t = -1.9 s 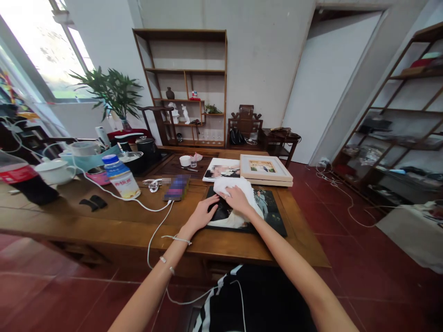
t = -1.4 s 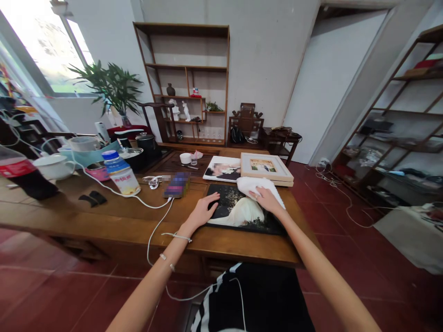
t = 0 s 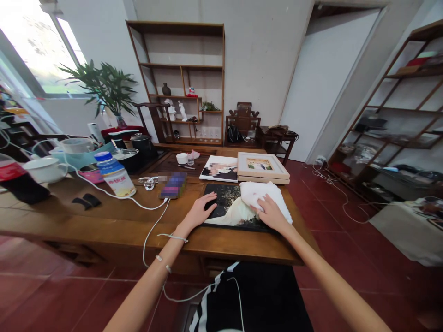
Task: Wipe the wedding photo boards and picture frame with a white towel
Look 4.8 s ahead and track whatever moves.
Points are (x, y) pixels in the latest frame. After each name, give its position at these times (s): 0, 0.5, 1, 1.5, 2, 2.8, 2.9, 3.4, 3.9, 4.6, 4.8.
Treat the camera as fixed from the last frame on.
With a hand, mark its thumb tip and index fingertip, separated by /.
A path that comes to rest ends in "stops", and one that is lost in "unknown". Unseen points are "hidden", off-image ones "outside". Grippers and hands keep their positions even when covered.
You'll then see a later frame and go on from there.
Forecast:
white towel: (266, 201) (265, 210) (273, 198) (275, 217) (270, 192) (265, 197) (265, 193) (251, 212) (252, 191) (244, 200) (243, 193)
right hand: (255, 207)/(255, 210) (254, 217)/(256, 222) (263, 201)/(266, 207) (263, 228)/(266, 235) (260, 194)/(265, 201) (255, 201)/(253, 202) (254, 197)/(252, 198) (242, 228)/(237, 228) (240, 194)/(239, 194) (229, 206)/(229, 204) (229, 197)/(228, 196)

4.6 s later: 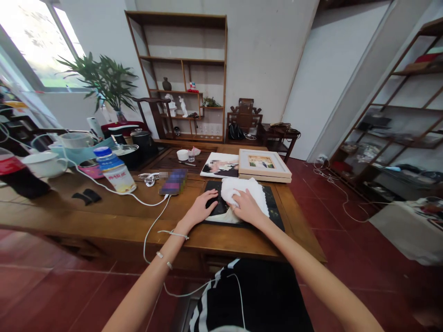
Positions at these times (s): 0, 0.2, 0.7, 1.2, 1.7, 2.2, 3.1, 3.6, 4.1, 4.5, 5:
white towel: (245, 197) (244, 190) (246, 202) (248, 194) (242, 210) (271, 194) (266, 193) (267, 196) (264, 207) (265, 189) (260, 208)
right hand: (230, 203)/(230, 201) (230, 194)/(230, 193) (237, 211)/(235, 212) (235, 202)/(233, 199) (238, 230)/(238, 233) (263, 198)/(263, 202) (256, 197)/(259, 202) (257, 200)/(259, 206) (254, 218)/(257, 224) (256, 191)/(260, 197) (248, 219)/(249, 222)

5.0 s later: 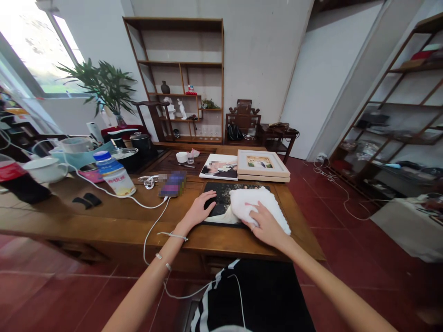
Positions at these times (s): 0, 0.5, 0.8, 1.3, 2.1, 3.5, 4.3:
white towel: (258, 208) (259, 192) (257, 200) (253, 202) (241, 212) (236, 214) (236, 192)
right hand: (247, 220)/(248, 223) (245, 194)/(248, 198) (244, 206)/(244, 207) (242, 210)/(242, 211) (228, 227)/(226, 224) (236, 233)/(242, 235) (222, 197)/(224, 199)

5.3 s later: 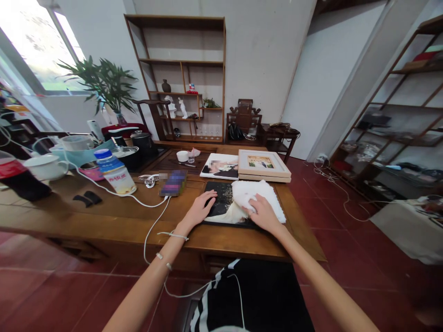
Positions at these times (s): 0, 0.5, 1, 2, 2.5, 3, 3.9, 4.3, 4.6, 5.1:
white towel: (258, 200) (257, 196) (260, 201) (267, 201) (267, 194) (269, 196) (263, 193) (266, 196) (250, 210) (267, 191)
right hand: (246, 208)/(246, 211) (245, 201)/(248, 204) (248, 209)/(249, 211) (257, 209)/(260, 212) (257, 198)/(266, 205) (258, 200)/(264, 206) (250, 197)/(255, 201) (251, 204)/(254, 207) (238, 225)/(240, 226) (255, 194)/(258, 197)

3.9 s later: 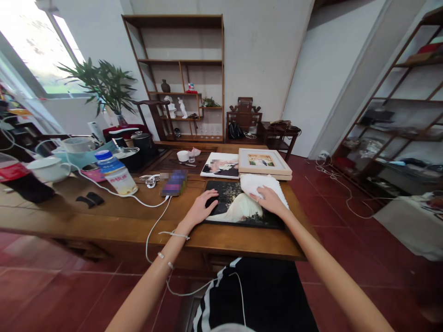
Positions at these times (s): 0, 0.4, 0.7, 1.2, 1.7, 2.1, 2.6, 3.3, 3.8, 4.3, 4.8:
white towel: (264, 191) (266, 195) (251, 208) (268, 190) (256, 211) (267, 191) (270, 200) (267, 197) (271, 197) (269, 199) (272, 196)
right hand: (251, 195)/(256, 199) (252, 203)/(254, 205) (238, 223)/(241, 224) (256, 193)/(258, 196) (242, 224)/(243, 224) (255, 195)/(257, 196) (255, 208)/(255, 206) (255, 205)/(254, 203) (257, 206)/(256, 202) (255, 208)/(255, 204) (259, 203)/(259, 201)

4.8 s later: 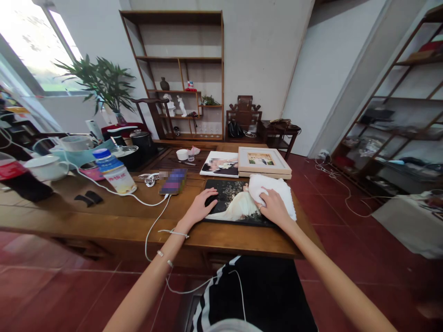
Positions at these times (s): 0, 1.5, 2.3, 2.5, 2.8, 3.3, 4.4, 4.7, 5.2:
white towel: (272, 195) (266, 210) (271, 193) (269, 207) (260, 209) (266, 189) (241, 208) (269, 208) (244, 197)
right hand: (258, 202)/(259, 200) (257, 226)/(253, 225) (259, 199)/(259, 198) (258, 219)/(255, 217) (251, 224)/(249, 223) (253, 193)/(256, 195) (232, 226)/(230, 225) (258, 220)/(261, 225) (232, 209)/(230, 205)

